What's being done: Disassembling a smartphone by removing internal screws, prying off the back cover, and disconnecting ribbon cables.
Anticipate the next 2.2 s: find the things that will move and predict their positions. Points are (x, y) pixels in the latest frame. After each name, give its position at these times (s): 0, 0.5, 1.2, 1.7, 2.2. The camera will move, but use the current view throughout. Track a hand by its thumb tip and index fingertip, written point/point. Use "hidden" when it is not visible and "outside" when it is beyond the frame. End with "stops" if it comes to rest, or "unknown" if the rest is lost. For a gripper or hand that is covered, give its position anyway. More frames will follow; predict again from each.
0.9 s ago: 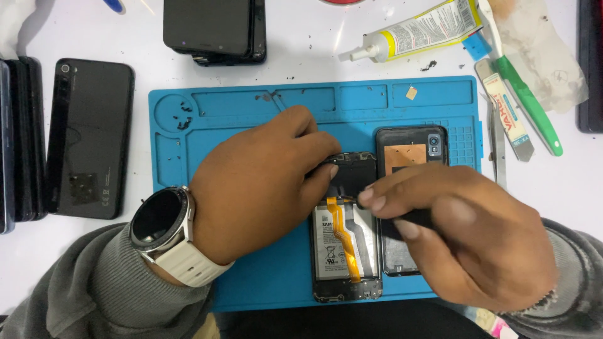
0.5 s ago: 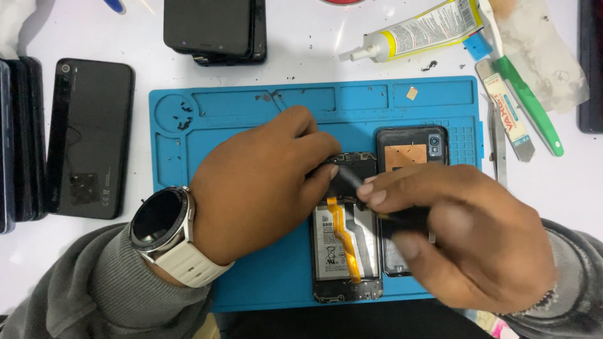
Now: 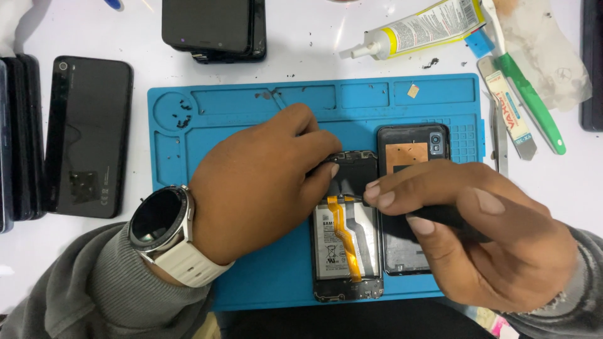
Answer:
black and yellow precision screwdriver: (426, 213) (431, 212) (496, 132) (481, 128) (505, 113)
left hand: (329, 166)/(324, 164) (330, 167)/(323, 165) (330, 165)/(326, 163) (310, 155)/(317, 159) (330, 169)/(317, 158)
right hand: (429, 223)/(473, 191) (433, 215)/(427, 190) (493, 135)/(580, 47) (470, 135)/(560, 49) (494, 110)/(576, 30)

